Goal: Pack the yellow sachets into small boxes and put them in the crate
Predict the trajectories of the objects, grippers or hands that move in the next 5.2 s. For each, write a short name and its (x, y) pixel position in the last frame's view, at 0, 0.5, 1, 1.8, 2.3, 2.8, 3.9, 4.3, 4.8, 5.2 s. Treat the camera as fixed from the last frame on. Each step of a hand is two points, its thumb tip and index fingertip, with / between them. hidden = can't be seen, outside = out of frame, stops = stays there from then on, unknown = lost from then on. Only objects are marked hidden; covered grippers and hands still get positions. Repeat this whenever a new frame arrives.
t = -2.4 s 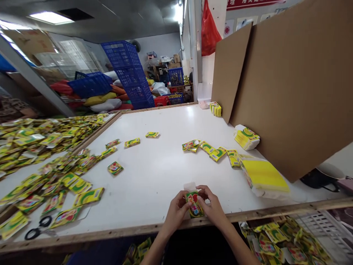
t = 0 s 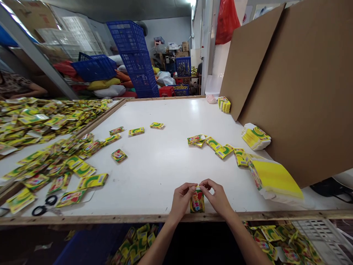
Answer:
small yellow-green box: (197, 200) (156, 205) hidden hidden hidden hidden hidden hidden hidden hidden
small yellow-green box: (194, 139) (194, 139) (183, 153) (186, 187) (192, 202) (196, 203) (192, 203) hidden hidden hidden
left hand: (196, 187)/(198, 187) (153, 194)/(156, 191) (134, 211)/(136, 206) (182, 185)/(179, 174) (193, 201)/(189, 184) (195, 196)/(194, 189) (193, 194)/(194, 191) (120, 231)/(125, 237) (58, 195)/(59, 192) (95, 183)/(95, 177)
right hand: (201, 186)/(199, 188) (199, 162)/(198, 156) (189, 156)/(189, 147) (193, 182)/(193, 175) (195, 194)/(192, 194) (199, 191)/(198, 184) (197, 193)/(195, 192) (187, 191)/(186, 187) (157, 174)/(156, 172) (148, 166)/(153, 158)

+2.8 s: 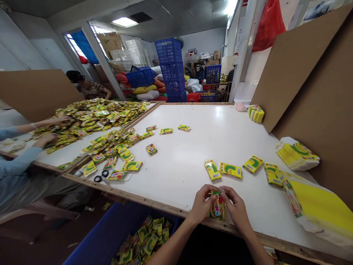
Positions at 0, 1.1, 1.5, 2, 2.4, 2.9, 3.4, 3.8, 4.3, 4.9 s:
bunch of yellow-green boxes: (119, 145) (119, 145) (119, 145) (119, 145) (119, 145) (124, 144) (144, 146) (165, 156) (177, 168) (177, 158)
left hand: (217, 198)/(218, 191) (216, 196)/(217, 194) (152, 207)/(155, 214) (113, 168)/(113, 166) (134, 165)/(134, 161) (113, 140)/(105, 139) (136, 145)/(133, 139) (158, 153)/(159, 145) (148, 126)/(145, 124) (171, 134)/(172, 130)
right hand: (222, 194)/(220, 188) (220, 196)/(217, 194) (209, 191)/(208, 188) (181, 170)/(180, 167) (174, 161)/(178, 154) (172, 156)/(176, 149) (172, 156)/(176, 150) (192, 145)/(189, 144) (207, 138)/(208, 136) (207, 137)/(208, 136)

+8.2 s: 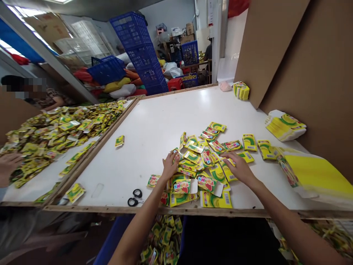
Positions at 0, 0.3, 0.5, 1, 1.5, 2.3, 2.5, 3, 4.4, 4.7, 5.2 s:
small yellow-green box: (183, 186) (183, 186) (183, 186) (198, 191) (221, 200) (220, 197) (221, 197) (220, 200) (166, 216) hidden hidden
small yellow-green box: (207, 183) (207, 183) (207, 183) (207, 183) (207, 183) (207, 183) (207, 183) (207, 183) (215, 175) (218, 179) (230, 191)
left hand: (177, 156)/(178, 152) (155, 173)/(152, 168) (165, 182)/(162, 175) (200, 195)/(202, 179) (216, 198)/(214, 186) (217, 192)/(216, 183) (218, 192)/(215, 180) (219, 190)/(220, 188) (164, 208)/(163, 199) (200, 202)/(196, 187) (229, 195)/(225, 181)
right hand: (224, 159)/(220, 158) (221, 184)/(217, 179) (211, 193)/(207, 182) (235, 188)/(228, 181) (229, 199)/(229, 187) (227, 194)/(223, 189) (228, 190)/(224, 188) (225, 190)/(221, 188) (226, 177)/(228, 178) (231, 181)/(228, 182) (240, 188)/(239, 183)

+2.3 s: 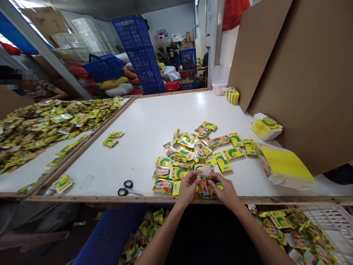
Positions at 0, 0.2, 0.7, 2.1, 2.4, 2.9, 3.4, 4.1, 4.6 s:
small yellow-green box: (205, 185) (205, 185) (205, 187) (154, 200) hidden hidden hidden hidden hidden
small yellow-green box: (193, 176) (193, 176) (193, 176) (203, 170) (205, 172) (215, 182) (214, 192) (215, 187) (214, 187)
left hand: (202, 178)/(201, 172) (203, 178)/(201, 168) (204, 177)/(205, 176) (152, 191)/(152, 185) (186, 187)/(183, 174) (212, 181)/(209, 170) (213, 189)/(213, 180) (212, 183)/(212, 175) (213, 179)/(214, 177)
right hand: (211, 181)/(207, 178) (211, 177)/(208, 176) (209, 177)/(206, 176) (212, 169)/(214, 170) (214, 170)/(213, 171) (221, 175)/(221, 171) (219, 185)/(216, 182) (221, 179)/(216, 175) (217, 179)/(214, 177)

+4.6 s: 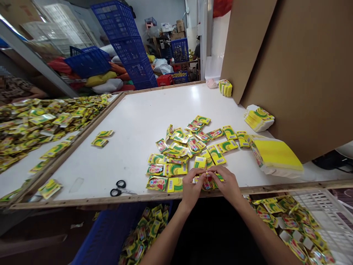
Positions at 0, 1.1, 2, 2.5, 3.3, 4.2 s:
small yellow-green box: (208, 182) (208, 180) (170, 189) hidden hidden hidden
left hand: (206, 175)/(207, 172) (207, 168)/(207, 171) (167, 183)/(169, 176) (195, 182)/(192, 168) (209, 174)/(208, 171) (210, 171)/(210, 168)
right hand: (210, 174)/(206, 172) (212, 169)/(209, 170) (221, 171)/(220, 165) (226, 171)/(226, 170) (215, 175)/(212, 171) (215, 169)/(212, 168)

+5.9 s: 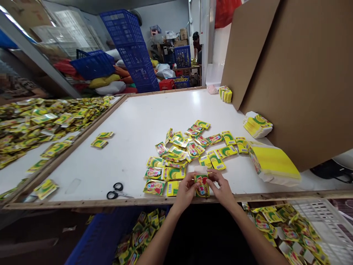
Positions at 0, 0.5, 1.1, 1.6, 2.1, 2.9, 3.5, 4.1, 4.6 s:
small yellow-green box: (174, 188) (174, 188) (174, 188) (174, 188) (175, 190) (197, 186) (199, 185) (199, 186) (198, 188)
left hand: (201, 183)/(200, 176) (201, 180)/(199, 170) (201, 176)/(202, 175) (196, 181)/(198, 178) (148, 199)/(147, 188) (197, 183)/(198, 177) (199, 178)/(199, 172) (200, 176)/(200, 175) (199, 180)/(199, 176)
right hand: (208, 180)/(206, 173) (208, 177)/(205, 170) (206, 174)/(204, 174) (208, 180)/(205, 178) (183, 188)/(182, 179) (205, 181)/(205, 172) (206, 176)/(202, 172) (204, 175)/(203, 175) (206, 177)/(203, 176)

